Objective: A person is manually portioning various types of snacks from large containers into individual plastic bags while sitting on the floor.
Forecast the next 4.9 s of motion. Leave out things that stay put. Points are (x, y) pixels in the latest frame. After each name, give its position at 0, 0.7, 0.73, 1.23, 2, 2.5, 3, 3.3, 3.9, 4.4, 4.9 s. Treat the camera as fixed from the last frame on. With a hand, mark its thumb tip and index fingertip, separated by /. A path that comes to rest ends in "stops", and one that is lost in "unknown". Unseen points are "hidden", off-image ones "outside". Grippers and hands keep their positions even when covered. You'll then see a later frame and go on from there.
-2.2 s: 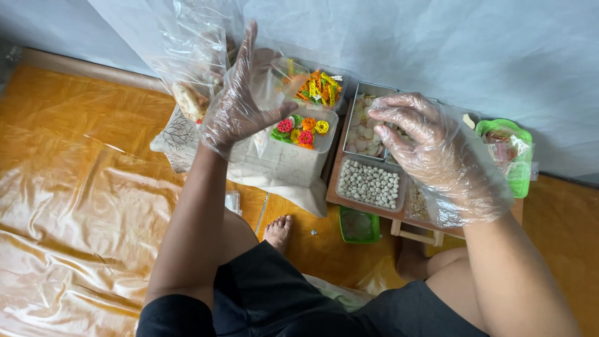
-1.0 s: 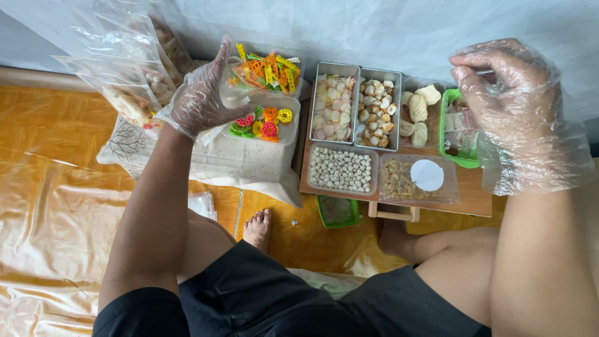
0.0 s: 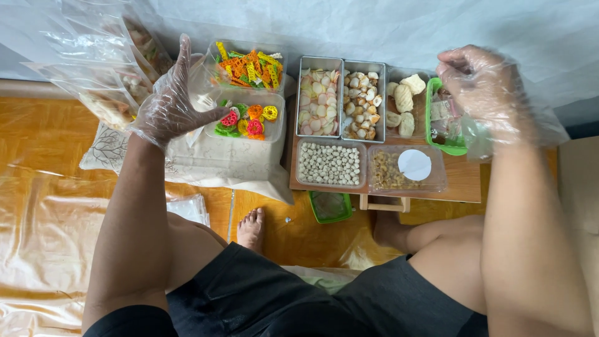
left hand: (222, 115)/(183, 39) (218, 113)/(182, 41) (218, 113)/(182, 41) (221, 112)/(184, 41) (229, 115)/(197, 43) (231, 103)/(176, 50) (205, 116)/(204, 104) (221, 126)/(222, 132) (292, 161)/(292, 146) (329, 175)/(327, 158) (365, 243)/(371, 209)
right hand: (440, 77)/(439, 64) (409, 108)/(416, 92) (410, 110)/(416, 93) (427, 97)/(423, 89) (445, 110)/(433, 101) (449, 113)/(445, 96) (445, 175)/(423, 157) (382, 176)/(376, 159) (395, 170)/(391, 150) (499, 171)/(497, 142) (473, 181)/(472, 150)

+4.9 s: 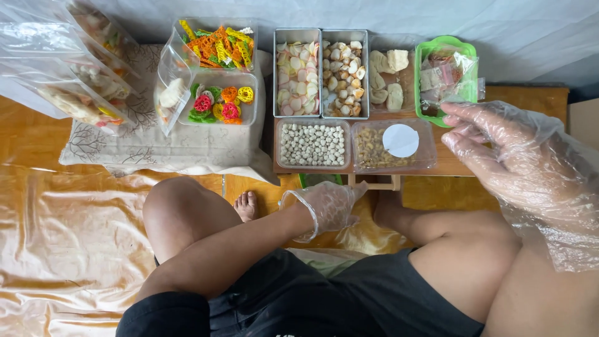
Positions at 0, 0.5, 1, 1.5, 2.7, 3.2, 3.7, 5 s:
small seasoning sachets: hidden hidden hidden (436, 72) (431, 74) (456, 55) (450, 75) (437, 72)
left hand: (353, 220)/(359, 186) (325, 205)/(312, 207) (329, 215)/(313, 208) (322, 210)/(314, 205) (309, 205)/(303, 200) (318, 203)/(304, 200) (317, 205)/(305, 200) (295, 204)/(303, 203)
right hand: (455, 147)/(453, 114) (447, 143)/(440, 113) (517, 62)/(514, 55) (450, 71)/(467, 60) (445, 62)/(447, 60) (469, 55)/(470, 43) (462, 73)/(459, 67) (438, 81)/(441, 79)

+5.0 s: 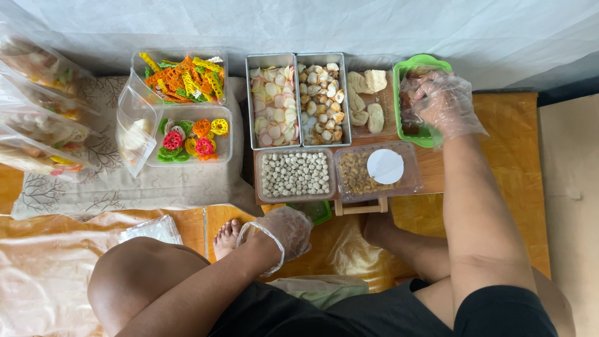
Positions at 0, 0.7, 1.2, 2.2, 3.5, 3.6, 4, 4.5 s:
clear zip bag partly filled with snacks: (137, 129) (137, 129) (137, 129) (137, 129) (137, 129) (137, 129) (159, 107) (128, 115)
small seasoning sachets: (418, 92) (403, 88) (272, 175) (264, 156) (276, 104) (279, 100) (242, 123) (171, 132)
left hand: (282, 241)/(290, 238) (306, 210)/(289, 198) (256, 176)/(272, 164) (244, 163)/(260, 157) (154, 131)/(147, 114) (125, 122)/(105, 108) (136, 111)/(102, 97) (53, 118)/(71, 120)
right hand: (419, 100)/(421, 98) (412, 83)/(411, 73) (283, 165)/(275, 160) (275, 128)/(276, 118) (296, 88)/(299, 78) (295, 85)/(302, 78) (260, 112)/(263, 104) (193, 121)/(193, 114)

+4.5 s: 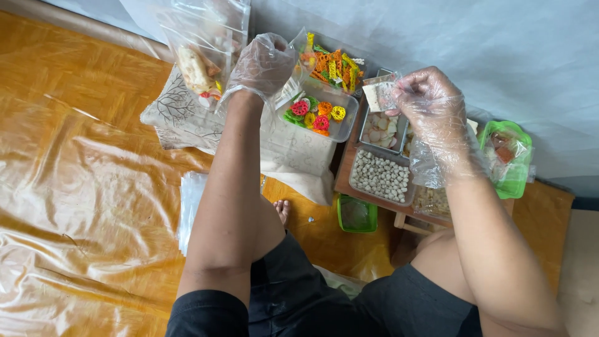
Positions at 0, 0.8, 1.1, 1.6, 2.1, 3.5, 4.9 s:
clear zip bag partly filled with snacks: (292, 77) (262, 88) (256, 88) (258, 92) (256, 93) (259, 94) (320, 93)
small seasoning sachets: (381, 95) (289, 50) (283, 47) (273, 65) (269, 72) hidden hidden
left hand: (284, 55)/(286, 62) (243, 59)/(253, 65) (242, 62)/(256, 64) (248, 63)/(261, 65) (246, 62)/(258, 63) (247, 62)/(256, 68) (329, 68)/(309, 56)
right hand: (395, 94)/(403, 89) (308, 49)/(307, 35) (304, 47)/(303, 38) (290, 66)/(284, 57) (285, 64)/(275, 57) (282, 65)/(278, 56) (526, 157)/(530, 144)

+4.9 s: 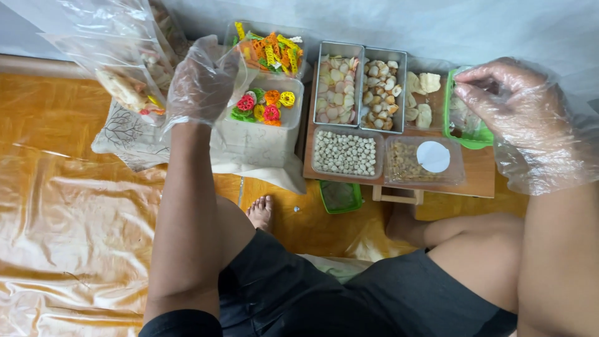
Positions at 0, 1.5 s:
clear zip bag partly filled with snacks: (238, 82) (262, 92)
left hand: (234, 54)/(213, 46) (331, 202)/(328, 199)
right hand: (462, 98)/(463, 83) (484, 143)/(481, 123)

